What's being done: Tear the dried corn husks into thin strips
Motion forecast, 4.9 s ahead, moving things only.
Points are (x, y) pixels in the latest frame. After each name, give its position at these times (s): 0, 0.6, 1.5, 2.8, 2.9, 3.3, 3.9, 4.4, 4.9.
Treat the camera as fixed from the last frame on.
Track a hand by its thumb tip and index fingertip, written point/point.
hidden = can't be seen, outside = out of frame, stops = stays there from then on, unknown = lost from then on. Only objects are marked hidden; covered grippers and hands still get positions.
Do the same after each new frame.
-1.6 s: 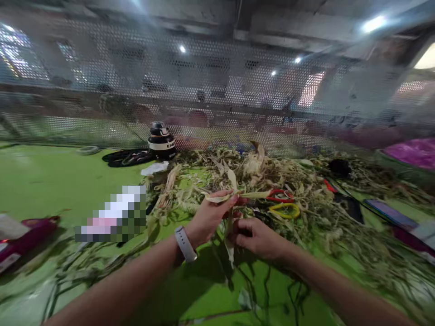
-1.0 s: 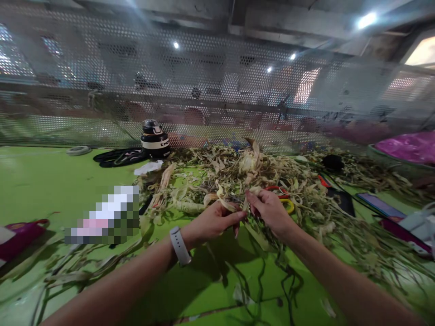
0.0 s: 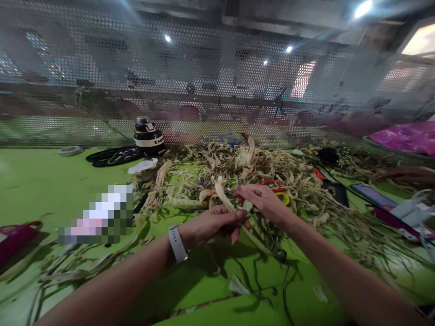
pale dried corn husk strips: (239, 217) (235, 211) (237, 219) (226, 190) (221, 187) (218, 188) (234, 197) (230, 194) (230, 193)
left hand: (246, 211)/(251, 232) (240, 203)/(243, 220) (256, 235)/(243, 245) (231, 189)/(236, 186) (227, 186)/(230, 185) (227, 184)/(228, 185) (241, 199)/(231, 216) (233, 189)/(228, 208) (231, 190)/(235, 203)
right hand: (237, 191)/(235, 202) (241, 189)/(250, 198) (231, 204)/(230, 208) (225, 209)/(225, 218) (227, 208)/(231, 217) (231, 205)/(238, 215) (244, 187)/(236, 191) (242, 189)/(235, 191) (245, 181)/(238, 195)

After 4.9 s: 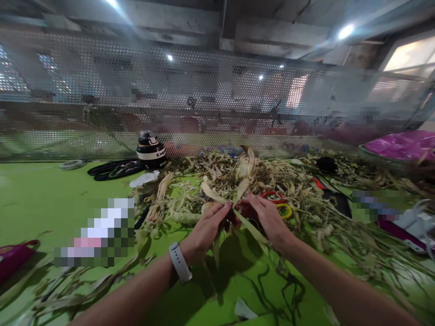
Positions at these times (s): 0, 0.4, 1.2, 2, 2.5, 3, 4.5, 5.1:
pale dried corn husk strips: (232, 206) (226, 204) (219, 197) (237, 208) (237, 211) (233, 207) (238, 206) (231, 203)
left hand: (233, 204)/(237, 217) (232, 203)/(229, 214) (225, 199)/(226, 190) (237, 211)/(239, 206) (237, 214)/(238, 210) (233, 211)/(232, 205) (239, 211)/(237, 204) (231, 202)/(229, 199)
right hand: (247, 194)/(240, 209) (231, 217)/(240, 231) (234, 217)/(234, 220) (238, 206)/(244, 213) (240, 207)/(248, 211) (242, 197)/(244, 204) (242, 205)/(241, 209) (242, 203)/(242, 202)

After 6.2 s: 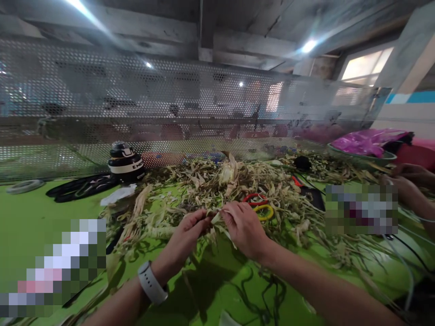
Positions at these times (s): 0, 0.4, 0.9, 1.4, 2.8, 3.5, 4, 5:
pale dried corn husk strips: (215, 216) (218, 216) (215, 215) (215, 215) (217, 217) (217, 215) (217, 219) (225, 243)
left hand: (216, 220)/(216, 221) (221, 222)/(219, 223) (213, 216)/(209, 221) (219, 220)/(221, 218) (216, 220)/(210, 215) (214, 227)/(219, 223) (213, 228)/(219, 231) (233, 246)/(233, 260)
right hand: (222, 214)/(220, 215) (223, 211)/(221, 217) (215, 232)/(212, 211) (218, 214)/(219, 219) (216, 220)/(224, 222) (219, 214)/(222, 214) (219, 217)/(219, 218) (226, 200)/(223, 214)

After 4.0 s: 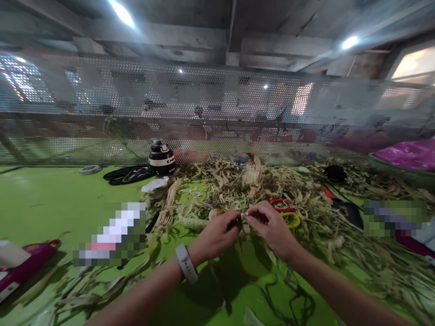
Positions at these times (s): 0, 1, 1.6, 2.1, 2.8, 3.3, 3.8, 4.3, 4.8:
pale dried corn husk strips: (243, 218) (252, 242) (243, 221) (232, 207) (230, 207) (236, 208) (232, 208) (238, 217) (245, 239)
left hand: (239, 226)/(245, 229) (262, 246)/(259, 260) (248, 218)/(236, 237) (237, 206)/(234, 216) (234, 203)/(235, 207) (240, 209)/(239, 209) (237, 206)/(236, 211) (244, 216)/(243, 221) (254, 241)/(249, 249)
right hand: (246, 216)/(245, 217) (255, 201)/(249, 214) (254, 200)/(258, 221) (249, 209)/(253, 215) (235, 234)/(245, 246) (247, 207)/(251, 229) (242, 215)/(247, 227) (244, 215)/(249, 237) (242, 219)/(237, 215)

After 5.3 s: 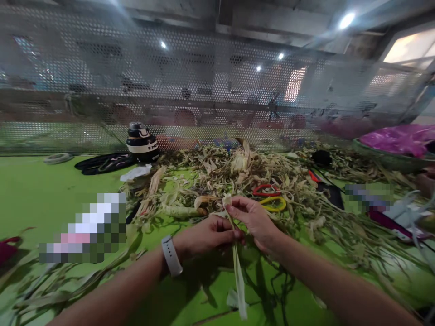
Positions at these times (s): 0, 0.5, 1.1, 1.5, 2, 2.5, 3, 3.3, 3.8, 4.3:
pale dried corn husk strips: (235, 237) (229, 219) (222, 195) (222, 200) (224, 201) (222, 200) (215, 197) (210, 191) (225, 196) (224, 197)
left hand: (244, 234)/(244, 248) (234, 212)/(233, 221) (221, 192)/(229, 192) (225, 196)/(232, 198) (222, 196)/(226, 197) (224, 197)/(225, 198) (220, 195)/(218, 191) (212, 188)/(211, 183) (218, 205)/(224, 196) (231, 203)/(228, 198)
right hand: (226, 206)/(227, 208) (234, 202)/(245, 214) (236, 204)/(233, 208) (219, 220)/(226, 225) (233, 197)/(236, 217) (233, 199)/(237, 218) (216, 223)/(216, 218) (227, 207)/(230, 218) (234, 197)/(236, 204) (235, 196)/(237, 202)

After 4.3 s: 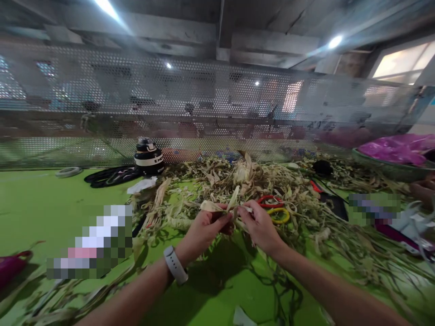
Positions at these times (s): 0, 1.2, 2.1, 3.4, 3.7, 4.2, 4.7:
pale dried corn husk strips: (228, 209) (233, 209) (225, 210) (232, 218) (234, 214) (230, 217) (233, 217)
left hand: (235, 215)/(232, 210) (229, 213)/(230, 208) (223, 206)/(219, 204) (232, 217)/(229, 214) (236, 219)/(234, 216) (233, 219)/(226, 214) (232, 227)/(233, 223)
right hand: (238, 208)/(240, 213) (236, 211)/(237, 217) (235, 216)/(236, 200) (235, 221)/(233, 219) (235, 212)/(234, 217) (233, 216)/(237, 208) (233, 216)/(237, 219)

